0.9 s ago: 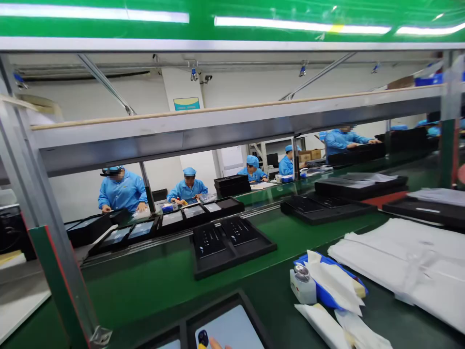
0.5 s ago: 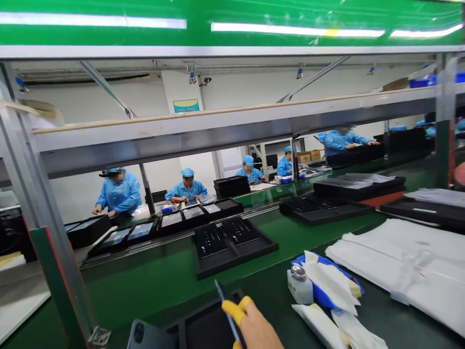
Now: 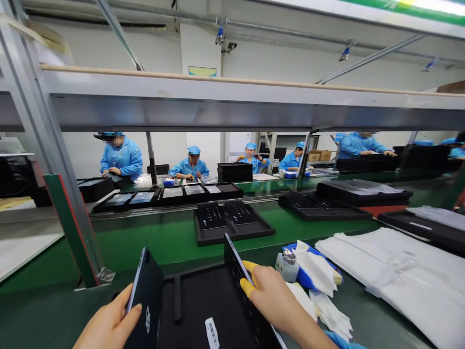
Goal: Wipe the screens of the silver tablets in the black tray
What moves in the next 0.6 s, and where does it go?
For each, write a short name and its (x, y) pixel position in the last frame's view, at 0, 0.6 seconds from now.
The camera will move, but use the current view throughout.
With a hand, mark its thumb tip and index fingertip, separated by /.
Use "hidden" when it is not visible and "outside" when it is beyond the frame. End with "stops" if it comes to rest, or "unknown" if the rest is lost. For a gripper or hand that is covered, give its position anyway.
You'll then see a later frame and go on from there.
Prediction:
silver tablet: (247, 296) (222, 282)
left hand: (140, 293)/(145, 281) (160, 255)/(155, 255)
right hand: (246, 278)/(240, 277) (209, 248)/(214, 237)

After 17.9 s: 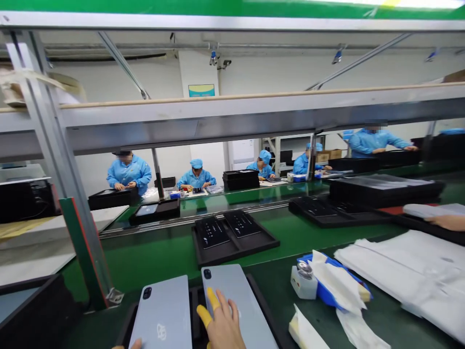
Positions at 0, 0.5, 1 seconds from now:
silver tablet: (238, 308) (264, 299) (230, 309)
right hand: (212, 336)/(197, 307) (271, 289)/(264, 276) (242, 301)/(238, 289)

